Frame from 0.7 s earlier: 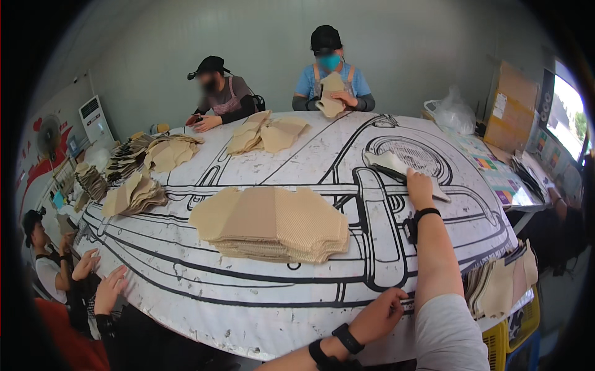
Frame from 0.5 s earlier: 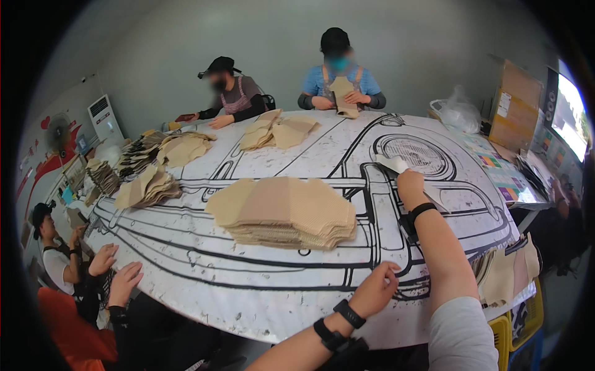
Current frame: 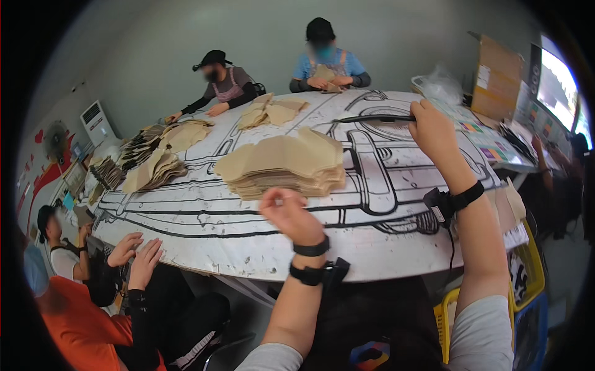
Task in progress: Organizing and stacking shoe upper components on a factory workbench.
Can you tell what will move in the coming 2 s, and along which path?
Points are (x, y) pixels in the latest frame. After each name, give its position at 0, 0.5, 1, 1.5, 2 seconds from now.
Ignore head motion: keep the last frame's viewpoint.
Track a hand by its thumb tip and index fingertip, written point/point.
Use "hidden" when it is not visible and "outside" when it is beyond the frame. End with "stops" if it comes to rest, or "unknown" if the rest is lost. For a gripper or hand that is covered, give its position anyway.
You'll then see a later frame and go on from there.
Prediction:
white shoe upper with black padded collar: (381, 120) (370, 179) (366, 255) (366, 260) (356, 250)
left hand: (288, 195)/(275, 190) (278, 229)/(268, 211) (294, 268)/(301, 255) (291, 281)/(279, 257) (287, 252)/(275, 227)
right hand: (416, 123)/(418, 116) (433, 171)/(434, 162) (353, 220)/(347, 217) (407, 254)/(405, 249) (389, 233)/(387, 226)

